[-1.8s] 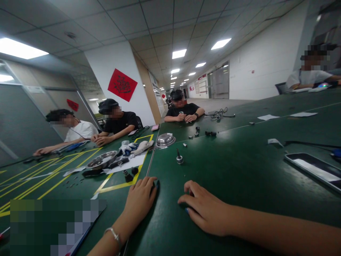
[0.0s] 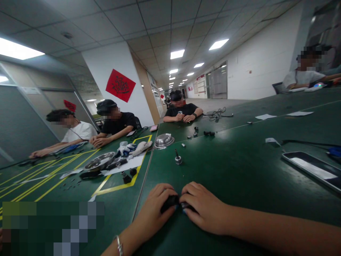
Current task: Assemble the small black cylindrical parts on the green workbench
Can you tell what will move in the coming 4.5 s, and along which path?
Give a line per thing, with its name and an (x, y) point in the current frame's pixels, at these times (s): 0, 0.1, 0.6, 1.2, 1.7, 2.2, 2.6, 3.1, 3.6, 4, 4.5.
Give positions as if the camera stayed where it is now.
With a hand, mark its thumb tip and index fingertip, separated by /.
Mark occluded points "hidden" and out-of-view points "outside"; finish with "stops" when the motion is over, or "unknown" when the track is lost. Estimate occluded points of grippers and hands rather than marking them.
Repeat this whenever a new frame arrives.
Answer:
black cylindrical part with metal tip: (172, 203) (170, 199) (172, 200) (172, 207) (172, 207) (171, 207) (175, 211) (174, 209) (172, 206) stops
left hand: (173, 207)/(178, 199) (170, 202)/(176, 194) (173, 206)/(179, 196) (177, 213)/(181, 206) (178, 215)/(184, 206) (181, 217)/(180, 206) (184, 218)/(185, 210) (182, 213)/(184, 212) (178, 209)/(183, 207) (178, 211)/(182, 208) (176, 210)/(182, 200)
right hand: (186, 211)/(180, 206) (186, 208)/(179, 203) (186, 205)/(178, 199) (185, 211)/(177, 209) (184, 213)/(178, 208) (184, 214)/(178, 218) (188, 218)/(180, 214) (187, 215)/(179, 213) (187, 211)/(174, 206) (185, 212)/(175, 208) (185, 209)/(179, 205)

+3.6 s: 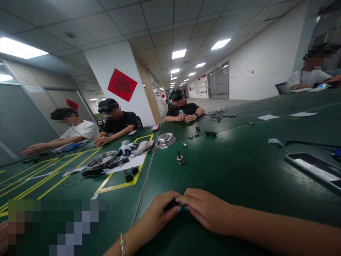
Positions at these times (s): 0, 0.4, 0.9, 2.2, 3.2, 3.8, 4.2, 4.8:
black cylindrical part with metal tip: (174, 205) (174, 205) (176, 204) (177, 204) hidden hidden hidden (118, 182)
black cylindrical part with metal tip: (135, 171) (135, 171) (135, 171) (135, 171) (135, 171) (138, 172) (140, 173) (142, 178)
left hand: (180, 208)/(185, 206) (180, 210)/(184, 207) (178, 209)/(184, 199) (180, 210)/(184, 203) unknown
right hand: (189, 210)/(176, 205) (187, 211)/(177, 207) (187, 209)/(181, 204) (185, 217)/(181, 195) (190, 211)/(178, 205) (189, 212)/(177, 204) (189, 213)/(177, 205) (190, 214)/(179, 208)

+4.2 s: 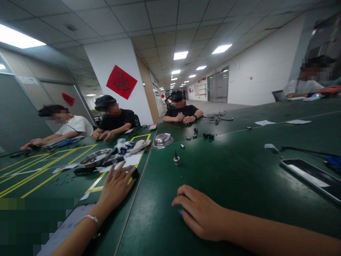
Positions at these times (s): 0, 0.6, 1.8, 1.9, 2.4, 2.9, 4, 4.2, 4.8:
black cylindrical part with metal tip: (135, 174) (137, 178) (176, 199) (175, 200) (175, 200) (173, 201) (173, 201) (172, 201) (168, 209)
left hand: (133, 180)/(135, 170) (137, 182)/(140, 174) (174, 217)/(178, 187) (173, 214)/(176, 186) (171, 209)/(180, 194) (169, 210)/(174, 186) (168, 207)/(178, 198) (170, 208)/(178, 198) (176, 220)/(177, 212)
right hand: (184, 216)/(172, 208) (184, 217)/(173, 211) (185, 205)/(174, 191) (184, 203)/(176, 191) (186, 204)/(181, 200) (187, 198)/(175, 189) (184, 206)/(172, 199) (184, 205)/(173, 199) (179, 215)/(171, 214)

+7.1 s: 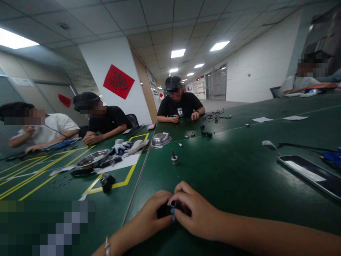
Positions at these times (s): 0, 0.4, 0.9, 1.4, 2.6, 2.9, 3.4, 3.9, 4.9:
black cylindrical part with metal tip: (168, 208) (168, 209) (142, 176) (127, 173) stops
black cylindrical part with metal tip: (111, 180) (111, 180) (111, 180) hidden (122, 183) (132, 185) (166, 205) (169, 213) (160, 201)
left hand: (176, 219)/(179, 209) (176, 220)/(180, 210) (143, 180)/(142, 175) (117, 174)/(108, 164) (119, 182)/(124, 179) (134, 186)/(137, 182) (172, 205)/(175, 201) (179, 217)/(184, 209) (164, 195)/(165, 197)
right hand: (176, 215)/(170, 209) (174, 219)/(171, 205) (181, 201)/(173, 189) (181, 207)/(170, 199) (180, 226)/(166, 220) (182, 228)/(167, 222) (183, 214)/(171, 203) (184, 220)/(174, 217) (175, 251)/(160, 231)

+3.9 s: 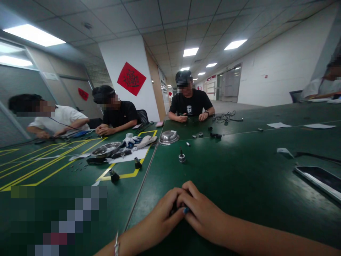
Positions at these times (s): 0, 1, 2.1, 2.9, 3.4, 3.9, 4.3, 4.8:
black cylindrical part with metal tip: (176, 206) (167, 193) (170, 200) (173, 206) stops
left hand: (185, 212)/(190, 204) (170, 190)/(171, 191) (178, 206)/(178, 202) (182, 219)/(186, 192) (181, 216)/(175, 172) (180, 216)/(176, 174) (180, 216)/(178, 175) (179, 216)/(181, 180)
right hand: (189, 215)/(179, 210) (179, 242)/(166, 221) (184, 204)/(174, 202) (181, 206)/(173, 201) (179, 209)/(172, 202) (180, 207)/(171, 197) (180, 206)/(173, 202) (181, 208)/(173, 204)

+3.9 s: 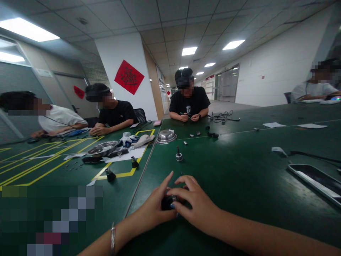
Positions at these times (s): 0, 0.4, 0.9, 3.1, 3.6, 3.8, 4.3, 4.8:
black cylindrical part with metal tip: (111, 175) (111, 175) (111, 175) (116, 169) (118, 169) (115, 169) (145, 178) (159, 187)
black cylindrical part with metal tip: (168, 203) (168, 203) (168, 204) (128, 169) stops
left hand: (176, 214)/(173, 173) (176, 214)/(175, 174) (175, 215)/(178, 179) (117, 169)/(120, 168) (122, 166)/(123, 168) (123, 165)/(121, 165) (150, 179)/(151, 177) (163, 191)/(167, 179)
right hand: (176, 206)/(167, 196) (175, 205)/(169, 200) (177, 207)/(169, 202) (182, 209)/(172, 202) (182, 209)/(173, 203) (182, 209)/(172, 203) (182, 209)/(173, 203) (182, 209)/(171, 196)

